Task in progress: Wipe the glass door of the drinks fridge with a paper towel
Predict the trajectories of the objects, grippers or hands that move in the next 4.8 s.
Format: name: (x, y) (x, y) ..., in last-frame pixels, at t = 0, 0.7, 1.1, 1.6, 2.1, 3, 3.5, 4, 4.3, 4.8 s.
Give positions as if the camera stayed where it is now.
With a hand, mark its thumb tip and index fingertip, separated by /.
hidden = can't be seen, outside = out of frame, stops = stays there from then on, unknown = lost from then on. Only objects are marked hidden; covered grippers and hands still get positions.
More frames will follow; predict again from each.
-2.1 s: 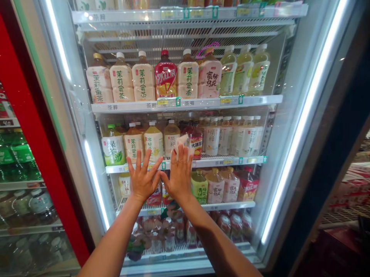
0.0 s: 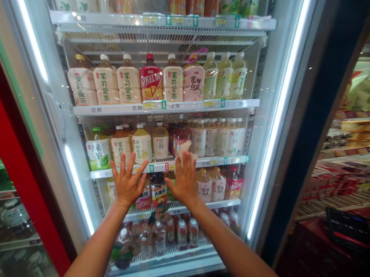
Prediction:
white paper towel: (185, 152) (169, 187) (165, 166) (170, 146) (177, 137) (188, 138) (194, 171) (183, 190) (165, 185) (165, 175)
right hand: (166, 179)/(178, 160) (162, 209)/(159, 190) (151, 194)/(156, 170) (152, 181)/(161, 154) (154, 169)/(163, 143) (172, 169)/(178, 147) (177, 190)/(183, 173) (170, 206)/(175, 191) (154, 207)/(158, 190) (149, 199)/(153, 178)

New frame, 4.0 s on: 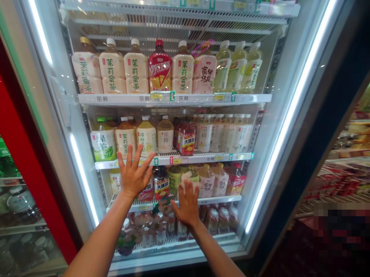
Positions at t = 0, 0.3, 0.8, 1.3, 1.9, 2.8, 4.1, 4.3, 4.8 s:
white paper towel: (188, 183) (170, 178) (170, 167) (172, 159) (176, 176) (178, 158) (175, 136) (169, 182) (166, 181)
left hand: (151, 166)/(154, 153) (151, 166)/(155, 153) (151, 166)/(154, 153) (150, 166)/(153, 153) (175, 176)/(171, 155) (172, 158)/(192, 152) (182, 152)/(188, 130) (171, 188)/(180, 176) (165, 187)/(175, 176)
right hand: (174, 198)/(180, 184) (159, 198)/(163, 182) (154, 190)/(158, 170) (153, 180)/(164, 158) (186, 180)/(183, 164) (203, 166)/(204, 149) (199, 172)/(203, 153) stops

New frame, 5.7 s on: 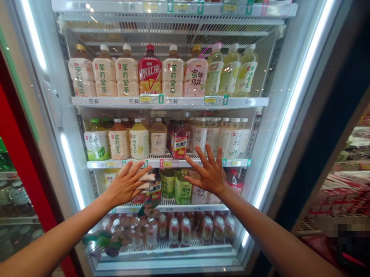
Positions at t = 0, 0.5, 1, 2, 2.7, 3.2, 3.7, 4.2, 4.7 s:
white paper towel: (143, 181) (149, 181) (146, 168) (147, 116) (156, 142) (155, 163) (151, 173) (135, 170) (124, 136)
left hand: (145, 187)/(154, 173) (151, 189)/(162, 174) (147, 178)/(158, 165) (154, 127)/(158, 102) (157, 154)/(166, 134) (154, 173)/(165, 159) (155, 182)/(164, 168) (141, 181)/(149, 166) (135, 156)/(137, 136)

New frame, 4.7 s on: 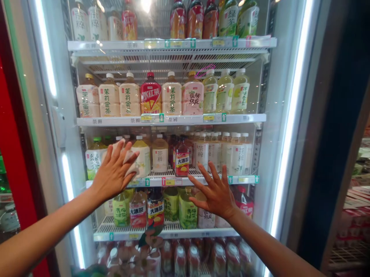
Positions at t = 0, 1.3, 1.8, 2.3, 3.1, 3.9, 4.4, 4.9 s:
white paper towel: (126, 156) (131, 162) (158, 244) outside (195, 221) (106, 215) (96, 117) (103, 127)
left hand: (137, 176)/(139, 156) (138, 176)/(143, 158) (164, 270)/(165, 231) outside/(166, 276) (142, 226)/(151, 211) (89, 212)/(85, 193) (68, 177)/(59, 155) (78, 161)/(62, 135)
right hand: (188, 197)/(189, 176) (190, 196)/(188, 177) (162, 266)/(173, 230) outside (192, 228)/(196, 210) (123, 208)/(93, 210) (102, 138)/(84, 128) (103, 143)/(93, 122)

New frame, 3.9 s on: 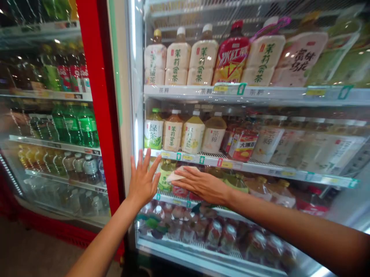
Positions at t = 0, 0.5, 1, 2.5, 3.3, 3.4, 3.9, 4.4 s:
white paper towel: (179, 178) (183, 76) (189, 89) (327, 28) hidden hidden hidden outside
left hand: (158, 173)/(161, 156) (150, 139)/(153, 115) (164, 123)/(163, 92) (239, 74)/(267, 16) unknown
right hand: (190, 176)/(173, 172) (183, 103)/(167, 90) (187, 107)/(178, 82) (291, 89)/(329, 16) unknown

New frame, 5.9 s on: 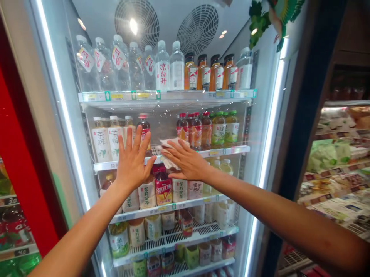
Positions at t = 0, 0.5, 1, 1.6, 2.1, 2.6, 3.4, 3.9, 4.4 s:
white paper towel: (172, 153) (244, 130) (240, 156) (219, 147) (194, 153) (163, 175) (165, 207) (214, 198) (238, 188)
left hand: (155, 156)/(150, 132) (200, 157)/(201, 135) (202, 161)/(209, 144) (201, 165)/(207, 148) (163, 166)/(161, 149) (139, 184)/(133, 168) (143, 206)/(141, 189) (176, 205)/(177, 189) (201, 201)/(203, 187)
right hand: (169, 172)/(164, 143) (215, 152)/(234, 129) (219, 164)/(237, 144) (203, 162)/(219, 142) (173, 167)/(186, 145) (146, 180)/(157, 160) (161, 203)/(165, 189) (202, 201)/(209, 187) (229, 190)/(240, 178)

